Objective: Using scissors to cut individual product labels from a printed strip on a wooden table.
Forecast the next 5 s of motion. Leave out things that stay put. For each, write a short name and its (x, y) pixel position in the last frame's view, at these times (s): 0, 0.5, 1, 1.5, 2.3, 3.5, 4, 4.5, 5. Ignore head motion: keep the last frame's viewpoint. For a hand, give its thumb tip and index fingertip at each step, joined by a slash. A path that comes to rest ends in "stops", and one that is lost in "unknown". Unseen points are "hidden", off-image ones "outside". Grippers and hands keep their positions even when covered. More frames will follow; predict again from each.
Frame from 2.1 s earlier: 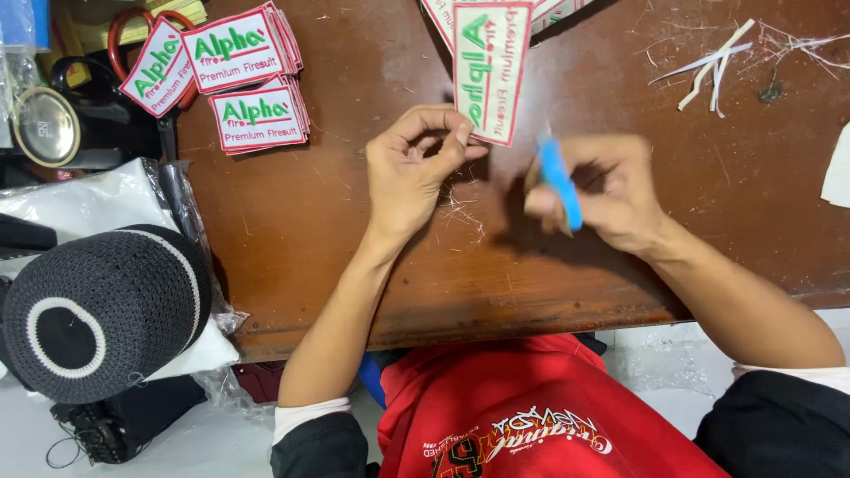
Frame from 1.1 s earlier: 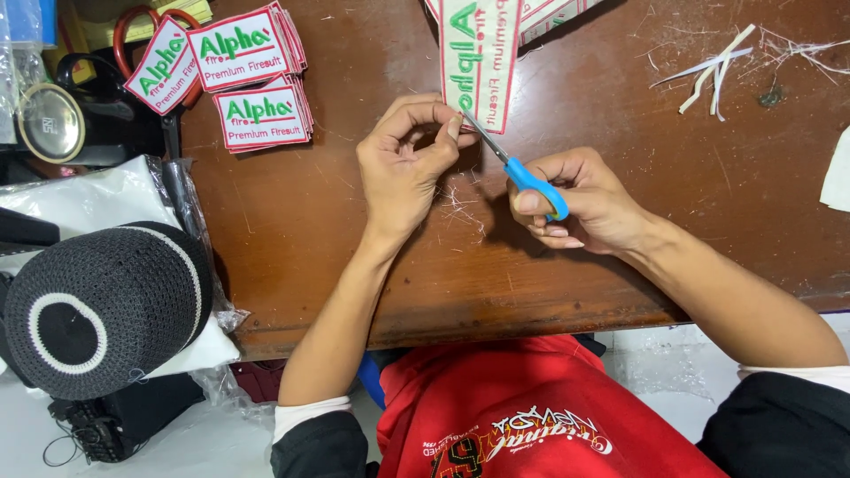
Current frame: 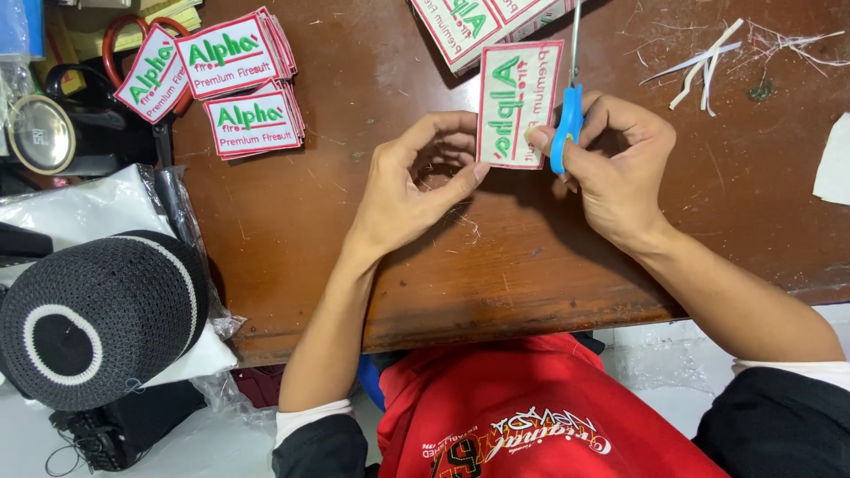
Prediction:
blue-handled scissors: (572, 97) (573, 95) (597, 81) (559, 109) (508, 162) (503, 164) (503, 164) (506, 160) (523, 138)
red-bordered Alpha label: (518, 106) (505, 111) (502, 110) (496, 151) (415, 171) (410, 171) (409, 171) (411, 169) (432, 155)
left hand: (486, 171)/(480, 127) (470, 150)/(472, 118) (465, 146)/(465, 114) (482, 168)/(476, 132) (429, 142)/(428, 145) (430, 143)/(424, 155) (429, 144)/(422, 156) (426, 142)/(421, 154) (435, 129)/(430, 128)
right hand: (534, 132)/(586, 162) (535, 133)/(580, 163) (554, 114)/(599, 149) (526, 150)/(581, 169) (517, 187)/(553, 177) (508, 184)/(556, 181) (503, 184)/(554, 178) (505, 179)/(555, 178) (514, 164)/(563, 165)

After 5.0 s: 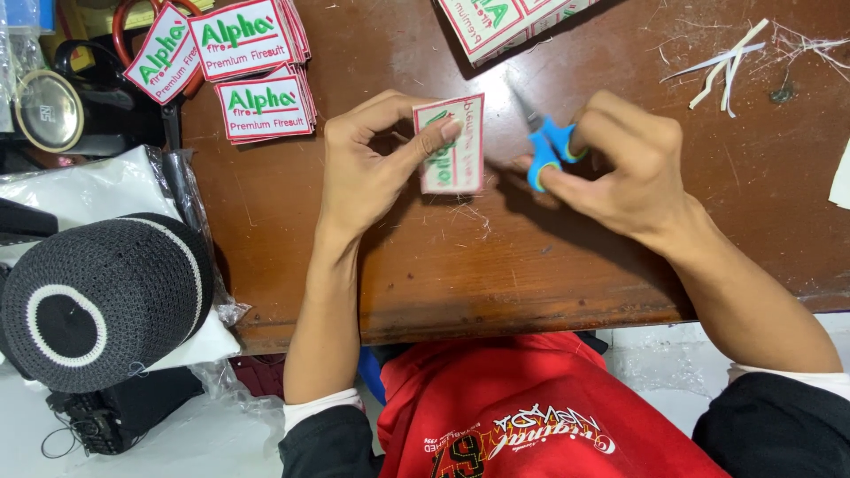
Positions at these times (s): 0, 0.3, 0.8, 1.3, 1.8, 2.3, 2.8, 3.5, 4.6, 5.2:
blue-handled scissors: (542, 131) (573, 97) (577, 100) (581, 99) (609, 80) (592, 89) (584, 95) (606, 87) (587, 95) (567, 108)
red-bordered Alpha label: (450, 145) (504, 120) (516, 109) (508, 112) (508, 124) (493, 150) (490, 141) (496, 152) (497, 159) (497, 165)
left hand: (455, 119)/(450, 118) (485, 155)/(508, 139) (448, 125)/(455, 76) (483, 132)/(485, 106) (478, 130)/(483, 104) (486, 133)/(500, 110) (483, 128)/(493, 99) (509, 165)/(493, 106) (506, 175)/(496, 108) (504, 180)/(500, 113)
right hand: (531, 158)/(581, 161) (551, 143)/(583, 154) (545, 144)/(601, 157) (543, 142)/(599, 159) (566, 120)/(612, 146) (551, 131)/(610, 150) (548, 139)/(606, 152) (557, 134)/(619, 149) (549, 137)/(612, 155) (544, 154)/(604, 161)

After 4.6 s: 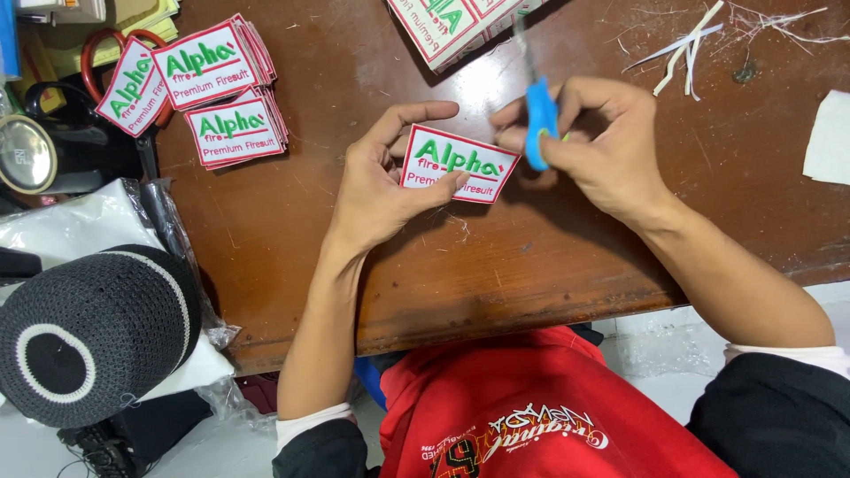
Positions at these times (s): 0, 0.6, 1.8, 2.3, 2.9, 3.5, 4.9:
blue-handled scissors: (538, 94) (522, 108) (513, 120) (525, 104) (555, 78) (479, 173) (475, 171)
red-bordered Alpha label: (458, 165) (459, 170) (458, 172) (452, 165) (434, 133) (355, 104) (375, 112)
left hand: (469, 179)/(452, 114) (468, 184)/(456, 119) (467, 189)/(459, 122) (460, 180)/(448, 118) (475, 151)/(453, 143) (405, 119)/(382, 113) (424, 128)/(403, 122)
right hand: (506, 138)/(569, 152) (506, 155)/(562, 158) (511, 163)/(563, 158) (511, 149)/(560, 153) (519, 120)/(564, 137) (473, 217)/(502, 203) (473, 216)/(503, 209)

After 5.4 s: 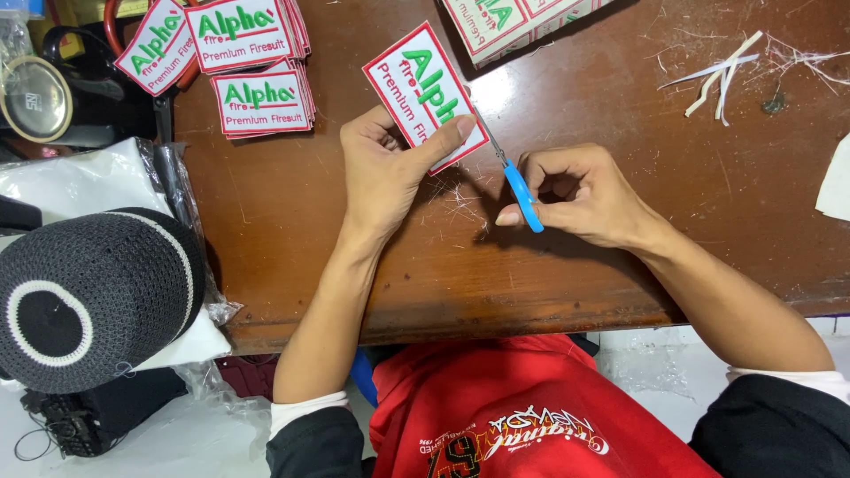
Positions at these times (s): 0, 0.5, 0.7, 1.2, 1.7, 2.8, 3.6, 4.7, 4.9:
blue-handled scissors: (511, 171) (524, 154) (570, 106) (591, 92) (576, 101) (515, 175) (514, 170) (576, 105) (597, 94)
red-bordered Alpha label: (425, 98) (435, 104) (454, 117) (487, 139) (478, 132) (424, 93) (419, 89) (510, 153) (505, 151)
left hand: (474, 121)/(451, 111) (479, 130)/(458, 115) (494, 142)/(473, 124) (506, 152)/(500, 151) (500, 143)/(495, 138) (464, 125)/(445, 98) (460, 121)/(438, 95) (527, 176)/(524, 149) (514, 153)/(517, 147)
right hand: (506, 217)/(534, 215) (501, 191)/(534, 200) (538, 143)/(568, 159) (551, 131)/(602, 151) (543, 140)/(592, 161) (501, 224)/(553, 212) (496, 214)/(545, 204) (540, 146)/(593, 164) (562, 128)/(599, 158)

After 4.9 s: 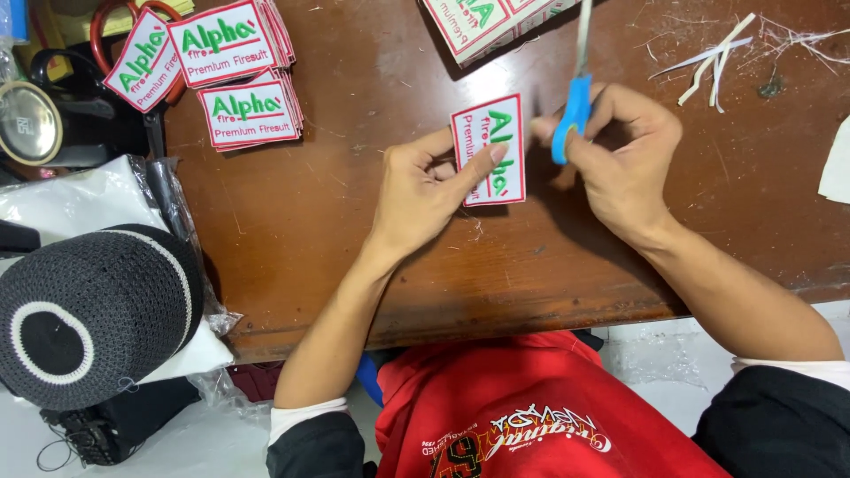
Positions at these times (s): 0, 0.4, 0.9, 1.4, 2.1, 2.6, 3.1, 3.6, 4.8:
blue-handled scissors: (580, 88) (568, 98) (536, 126) (509, 162) (589, 78) (589, 86) (550, 114) (555, 105) (552, 112)
red-bordered Alpha label: (489, 151) (492, 157) (452, 132) (453, 135) (469, 140) (485, 157) (476, 154) (478, 162) (485, 171)
left hand: (497, 153)/(501, 146) (504, 160)/(508, 145) (474, 133)/(459, 109) (479, 133)/(459, 106) (483, 155)/(480, 124) (483, 174)/(483, 142) (488, 155)/(487, 159) (492, 161)/(487, 168) (499, 171)/(496, 170)
right hand: (546, 124)/(585, 153) (526, 136)/(576, 156) (504, 180)/(545, 182) (494, 209)/(531, 209) (563, 119)/(569, 143) (540, 130)/(581, 140) (516, 158)/(578, 169) stops

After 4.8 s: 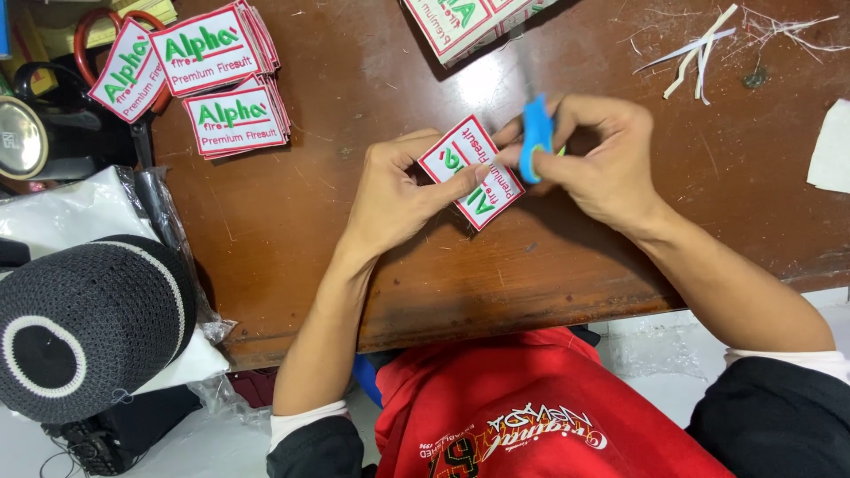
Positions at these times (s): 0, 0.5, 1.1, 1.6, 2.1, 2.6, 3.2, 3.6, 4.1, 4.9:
blue-handled scissors: (535, 110) (516, 137) (493, 182) (492, 180) (491, 175) (493, 168) (534, 102) (535, 97) (526, 108) (492, 153)
red-bordered Alpha label: (471, 171) (438, 150) (413, 150) (413, 149) (419, 153) (420, 153) (389, 125) (245, 121) (212, 148) (222, 137)
left hand: (485, 170)/(482, 170) (459, 150)/(453, 144) (437, 139)/(426, 136) (434, 136)/(425, 132) (444, 141)/(436, 134) (447, 141)/(439, 134) (398, 131)/(398, 102) (254, 129)/(225, 104) (173, 124)/(161, 100) (15, 127)/outside
right hand: (507, 155)/(562, 163) (497, 188)/(538, 183) (487, 230)/(522, 218) (487, 228)/(522, 217) (484, 223)/(519, 216) (487, 212)/(520, 213) (508, 147)/(543, 161) (511, 142)/(543, 156) (505, 153)/(540, 166) (489, 183)/(520, 181)

